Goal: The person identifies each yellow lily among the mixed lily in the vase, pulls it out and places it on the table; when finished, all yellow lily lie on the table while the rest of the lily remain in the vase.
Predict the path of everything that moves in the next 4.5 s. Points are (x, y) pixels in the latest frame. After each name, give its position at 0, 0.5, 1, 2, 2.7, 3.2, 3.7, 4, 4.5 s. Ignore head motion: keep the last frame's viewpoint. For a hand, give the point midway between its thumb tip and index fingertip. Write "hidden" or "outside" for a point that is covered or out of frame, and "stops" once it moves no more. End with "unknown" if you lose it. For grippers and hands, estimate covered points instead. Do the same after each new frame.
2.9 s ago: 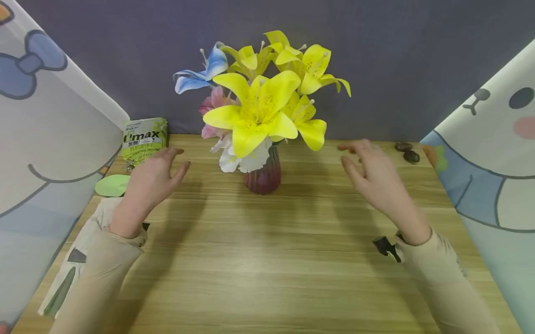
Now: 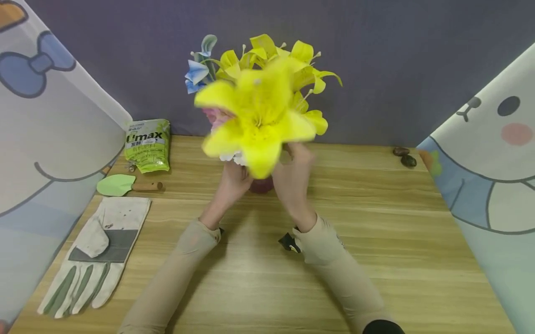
yellow lily: (257, 119) (259, 123) (307, 109) (451, 75) (461, 83) (490, 36) (450, 72) (394, 66) (313, 132)
left hand: (256, 164) (256, 162) (256, 159) (254, 153) (246, 149) stops
right hand: (268, 137) (270, 135) (293, 126) (350, 94) (364, 93) (431, 58) (480, 43) (372, 109) (315, 162)

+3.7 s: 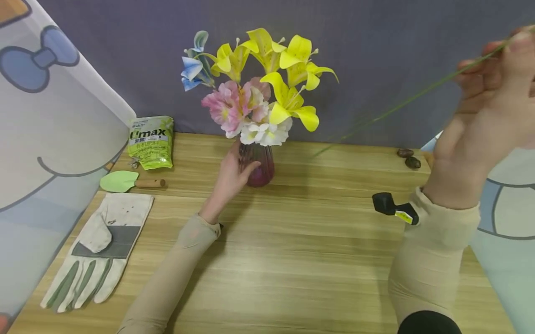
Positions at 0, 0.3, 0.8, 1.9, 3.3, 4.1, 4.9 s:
yellow lily: (464, 71) (404, 65) (318, 132) (294, 148) (293, 152) stops
yellow lily: (289, 105) (289, 105) (289, 105) (289, 105) (289, 105) (294, 105) (308, 92)
right hand: (496, 42) (381, 108) (320, 161) (295, 172) (288, 119) (283, 114) (287, 103)

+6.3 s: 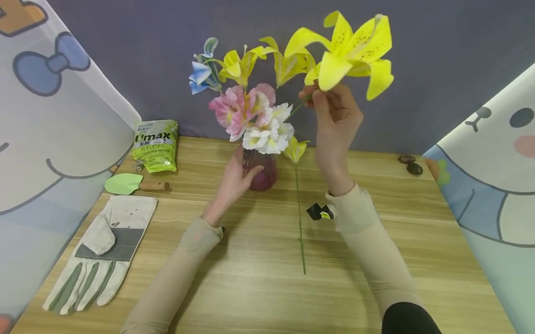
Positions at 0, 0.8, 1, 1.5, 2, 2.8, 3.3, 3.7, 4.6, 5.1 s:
yellow lily: (347, 58) (460, 39) (429, 45) (502, 30) (489, 38) (338, 146) (330, 153) (322, 156) stops
right hand: (315, 84) (393, 61) (379, 63) (437, 49) (434, 72) (338, 166) (332, 174) (332, 175) (326, 185) (334, 178)

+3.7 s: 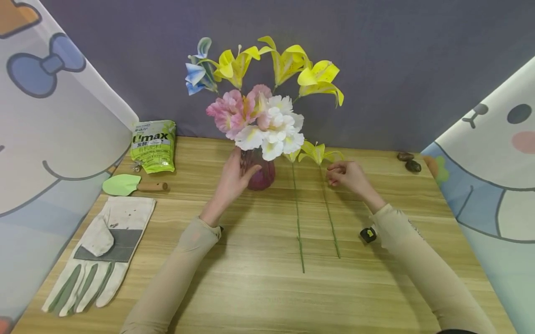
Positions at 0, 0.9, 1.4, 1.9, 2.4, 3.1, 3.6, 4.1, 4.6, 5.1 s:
yellow lily: (318, 82) (318, 82) (318, 82) (318, 82) (318, 82) (315, 82) (333, 56) (344, 39) (381, 22) (346, 45)
right hand: (329, 173) (323, 183) (331, 177) (327, 128) (298, 106) (289, 105) (297, 85) (306, 71) (329, 57) (308, 77)

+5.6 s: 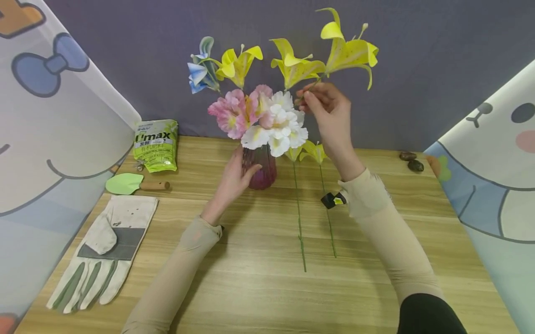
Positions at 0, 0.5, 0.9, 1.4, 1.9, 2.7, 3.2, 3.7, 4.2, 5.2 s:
yellow lily: (344, 54) (397, 24) (404, 18) (413, 19) (434, 29) (419, 11) (425, 10) (436, 5) (441, 18) (472, 40)
blue lily: (201, 71) (201, 71) (201, 71) (201, 71) (201, 71) (201, 71) (201, 71) (187, 87) (221, 159) (221, 159)
right hand: (308, 84) (338, 59) (343, 52) (346, 51) (362, 52) (354, 47) (359, 41) (378, 34) (372, 46) (489, 29)

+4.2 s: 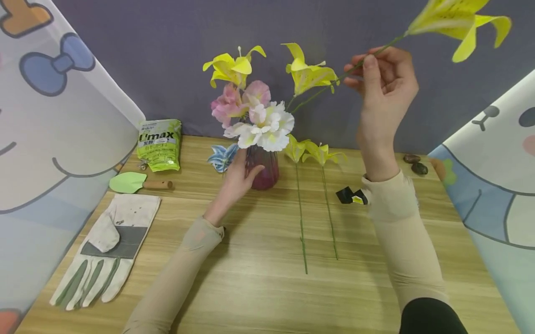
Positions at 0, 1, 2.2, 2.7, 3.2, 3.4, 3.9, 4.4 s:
yellow lily: (443, 20) (476, 43) (370, 147) (362, 152) stops
right hand: (375, 48) (495, 31) (373, 172) (366, 176) (361, 157) (343, 140) (304, 101) (290, 103)

